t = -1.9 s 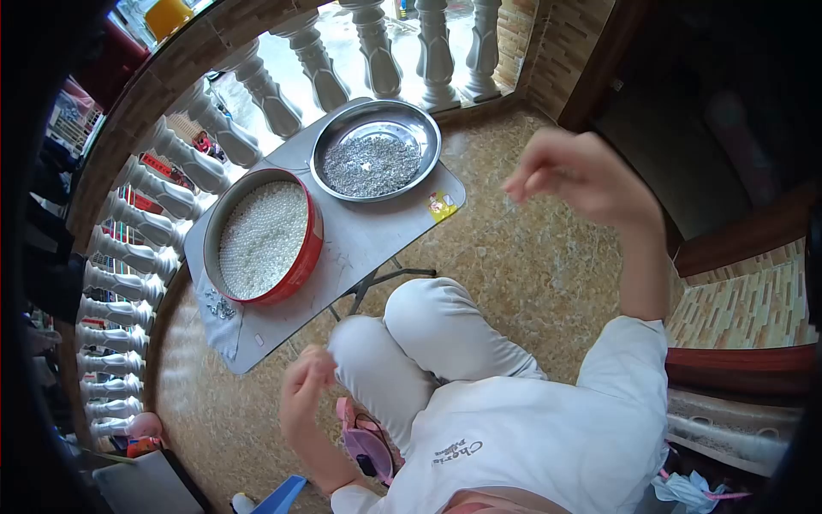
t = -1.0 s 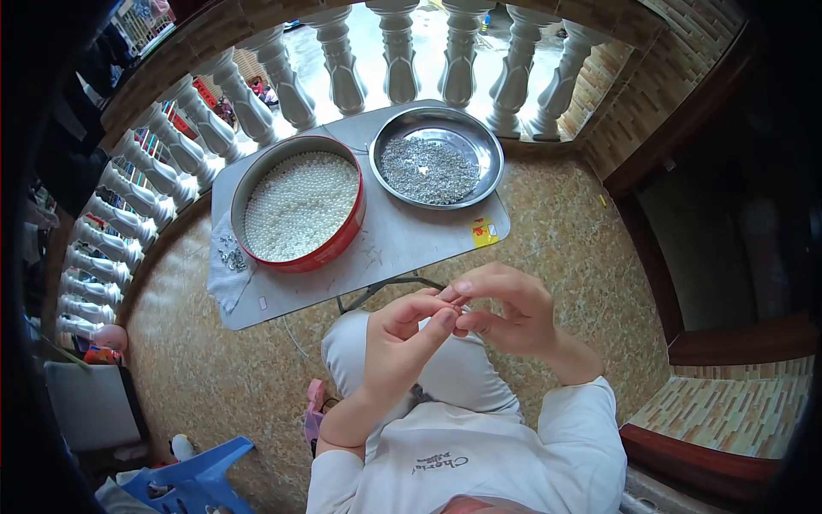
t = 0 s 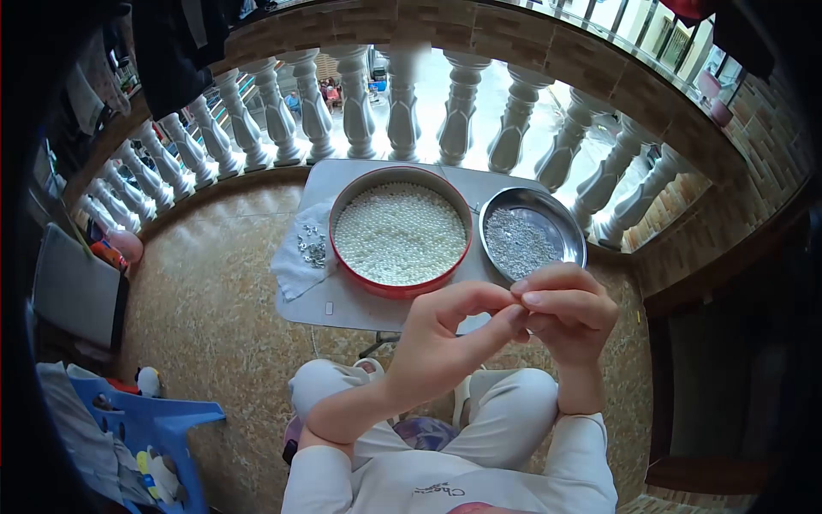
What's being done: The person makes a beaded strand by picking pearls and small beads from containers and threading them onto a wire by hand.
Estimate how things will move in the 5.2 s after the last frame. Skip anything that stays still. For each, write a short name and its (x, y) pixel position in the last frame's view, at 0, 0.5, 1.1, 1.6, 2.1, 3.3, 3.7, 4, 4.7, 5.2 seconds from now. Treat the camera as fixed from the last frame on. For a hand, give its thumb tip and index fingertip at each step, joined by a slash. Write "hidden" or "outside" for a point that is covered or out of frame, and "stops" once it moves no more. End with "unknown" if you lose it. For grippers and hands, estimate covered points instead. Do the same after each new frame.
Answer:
thin beading wire with beads: (520, 306) (347, 341) (470, 300) (455, 317) (470, 328) (476, 326) (482, 313) (477, 311) (468, 303) (466, 308)
white pearl: hidden hidden hidden (456, 312) (471, 324) (478, 322) (483, 312) (478, 309) hidden hidden
left hand: (520, 315)/(523, 308) (349, 345)/(347, 343) (467, 315)/(466, 312) (446, 329)/(443, 314) (463, 340)/(459, 331) (469, 341)/(464, 334) (477, 327)/(469, 328) (469, 319)/(472, 320) (461, 315)/(462, 300) (455, 317)/(457, 307)
right hand: (522, 320)/(528, 298) (409, 256)/(397, 251) (452, 248)/(450, 241) (459, 320)/(460, 309) (482, 343)/(480, 317) (480, 346)/(475, 315) (483, 337)/(484, 313) (479, 336)/(480, 313) (466, 314)/(473, 300) (461, 311)/(467, 308)

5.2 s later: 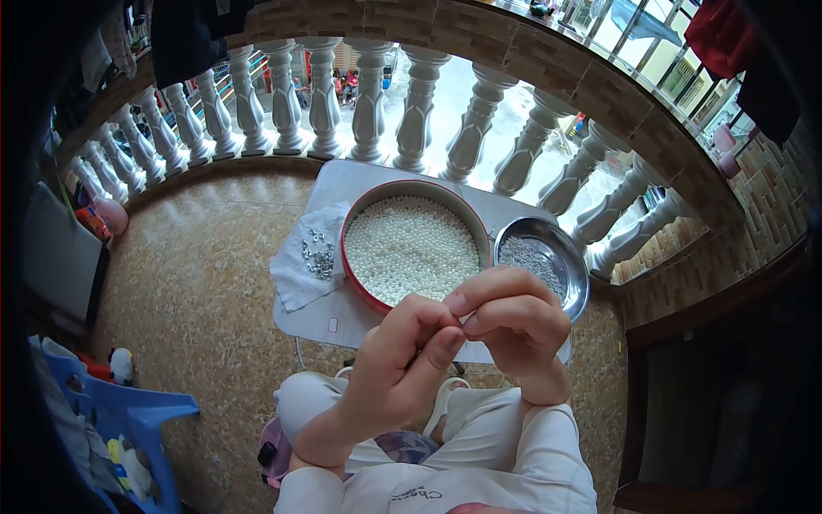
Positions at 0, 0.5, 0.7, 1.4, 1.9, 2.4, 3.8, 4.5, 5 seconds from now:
thin beading wire with beads: (461, 325) (349, 292) (335, 285) (376, 283) (378, 289) (464, 349) (473, 376) (442, 352) (371, 312)
small silver bead: hidden hidden hidden hidden hidden hidden (477, 376) (450, 353) hidden
left hand: (449, 334)/(452, 323) (348, 302)/(366, 307) (328, 289)/(346, 294) (370, 288)/(379, 295) (384, 292)/(390, 300) (458, 349)/(461, 354) (463, 385)/(461, 378) (453, 353)/(460, 365) (363, 309)/(377, 320)
right hand: (456, 327)/(463, 325) outside/(455, 510) outside (508, 212)/(505, 204) (490, 260)/(488, 255) (511, 279)/(507, 273) (475, 392)/(495, 377) (452, 373)/(463, 359) (409, 279)/(410, 275)

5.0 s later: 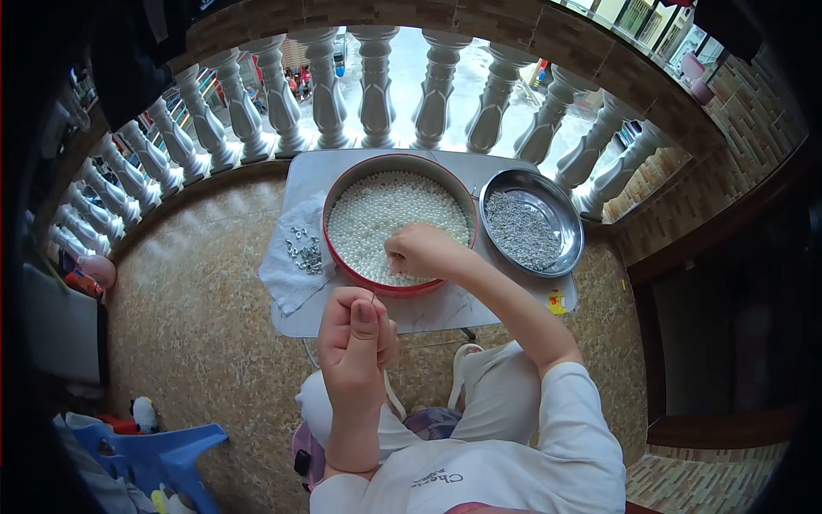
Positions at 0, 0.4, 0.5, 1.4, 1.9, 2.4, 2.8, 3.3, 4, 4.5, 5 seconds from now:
thin beading wire with beads: (371, 299) (402, 291) (408, 293) (468, 326) (498, 336) (499, 344) (503, 350) (485, 336) (456, 334) (432, 333) (477, 345)
white pearl: hidden hidden hidden (470, 322) (500, 331) (503, 340) (505, 348) (486, 330) hidden hidden hidden
left hand: (362, 298)/(379, 306) (394, 294)/(406, 301) (400, 295)/(411, 300) (460, 334)/(451, 336) (492, 345)/(485, 347) (494, 353)/(485, 355) (500, 359)/(490, 358) (482, 349)/(481, 340) (452, 345)/(449, 342) (430, 342)/(426, 342) (471, 355)/(470, 351)
right hand: (401, 260)/(401, 255) (410, 256)/(412, 257) (407, 252)/(407, 253) (481, 339)/(473, 311) (502, 363)/(504, 325) unknown

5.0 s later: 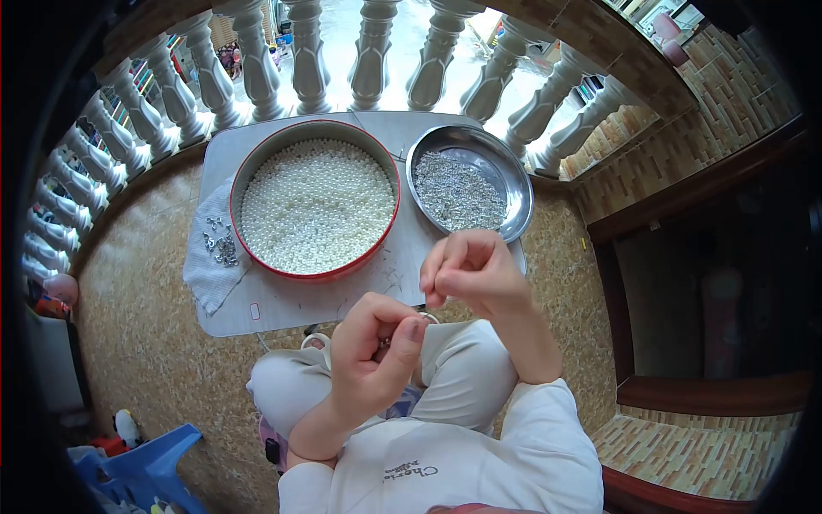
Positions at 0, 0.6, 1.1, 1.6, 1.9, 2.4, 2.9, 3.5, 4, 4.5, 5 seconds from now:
thin beading wire with beads: (423, 315) (441, 337) (429, 341) (405, 334) (407, 315) (373, 280) (384, 282) (405, 305) (410, 312) (389, 301) (392, 288)
small silver bead: (430, 297) (446, 328) (434, 336) hidden hidden hidden hidden hidden hidden hidden hidden
white pearl: hidden hidden hidden hidden hidden hidden (390, 247) (407, 299) (413, 309) hidden hidden
left hand: (417, 325)/(416, 321) (440, 353)/(432, 352) (425, 351)/(418, 352) (393, 335)/(398, 337) (399, 318)/(403, 317) (373, 288)/(377, 291) (378, 284)/(380, 284) (401, 314)/(398, 315) (403, 319)/(400, 321) (386, 304)/(388, 309) (387, 292)/(389, 297)
right hand: (437, 279)/(452, 278) (449, 348)/(468, 323) (435, 353)/(448, 335) (419, 341)/(424, 341) (414, 307)/(408, 303) (374, 245)/(375, 241) (390, 247)/(382, 252) (411, 300)/(403, 294) (416, 314)/(402, 310) (444, 232)/(442, 225) (467, 203)/(466, 202)

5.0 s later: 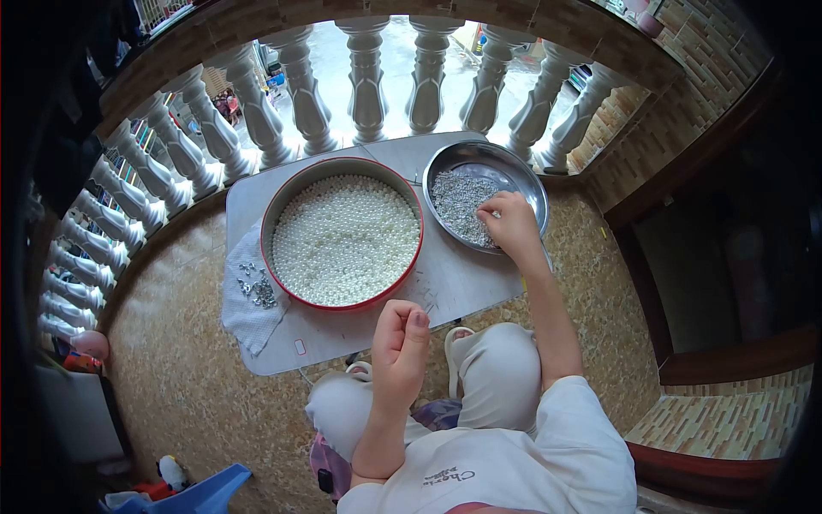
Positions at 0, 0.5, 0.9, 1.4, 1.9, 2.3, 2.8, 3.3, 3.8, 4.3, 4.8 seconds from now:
thin beading wire with beads: (425, 310) (446, 314) (451, 329) (453, 338) (436, 319) (428, 313) (439, 313) (438, 311) (430, 319) (430, 306) (436, 299)
small silver bead: hidden (446, 306) (454, 322) (457, 334) hidden hidden hidden hidden hidden hidden hidden
white pearl: hidden hidden hidden hidden hidden hidden (442, 288) (439, 305) hidden hidden hidden
left hand: (420, 314)/(423, 318) (446, 320)/(446, 317) (449, 337)/(442, 337) (451, 345)/(443, 346) (426, 324)/(435, 325) (416, 316)/(422, 317) (434, 320)/(437, 319) (434, 322)/(434, 321) (429, 322)/(435, 326) (426, 313)/(433, 315) (430, 302)/(437, 302)
right hand: (483, 214)/(483, 214) (457, 306)/(452, 295) (456, 333)/(458, 320) (459, 344)/(460, 333) (437, 315)/(435, 309) (389, 264)/(386, 261) (434, 291)/(428, 296) (441, 311)/(428, 309) (440, 328)/(437, 323) (499, 219)/(502, 214) (493, 219)/(494, 216)

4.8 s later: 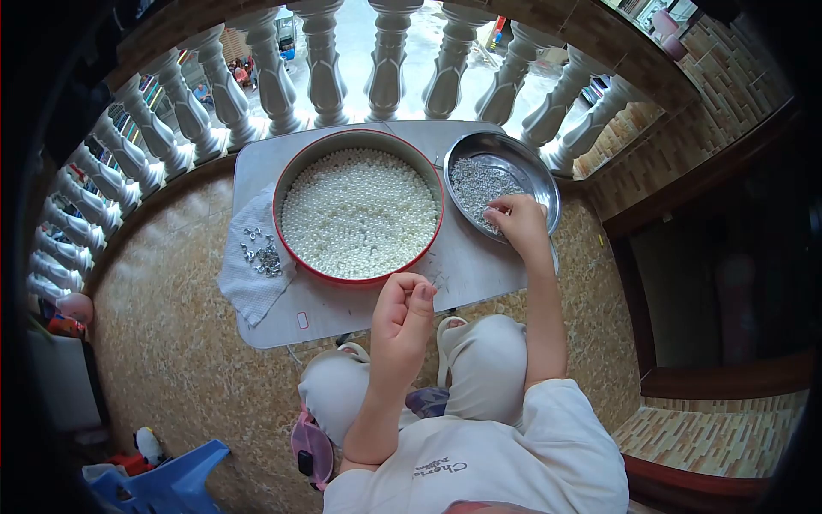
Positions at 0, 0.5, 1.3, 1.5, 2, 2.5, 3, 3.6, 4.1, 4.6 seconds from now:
thin beading wire with beads: (432, 285) (434, 288) (451, 307) (453, 309) (439, 298) (449, 297) (440, 294) (439, 293) (439, 295) (407, 290)
small silver bead: hidden (499, 194) (456, 302) (458, 303) (443, 302) hidden hidden hidden hidden hidden
left hand: (426, 288)/(432, 289) (429, 293)/(433, 293) (446, 315)/(440, 316) (449, 316)/(443, 316) (437, 302)/(440, 302) (441, 299)/(450, 303) (433, 299)/(440, 301) (433, 303)/(441, 299) (432, 306)/(434, 301) (406, 295)/(411, 300)
right hand: (492, 214)/(493, 211) (499, 201)/(499, 201) (458, 316)/(472, 298) (459, 318)/(474, 299) (449, 312)/(458, 301) (453, 302)/(452, 292) (443, 303)/(440, 282) (442, 300)/(433, 282) (510, 206)/(504, 193) (391, 248)/(393, 242)

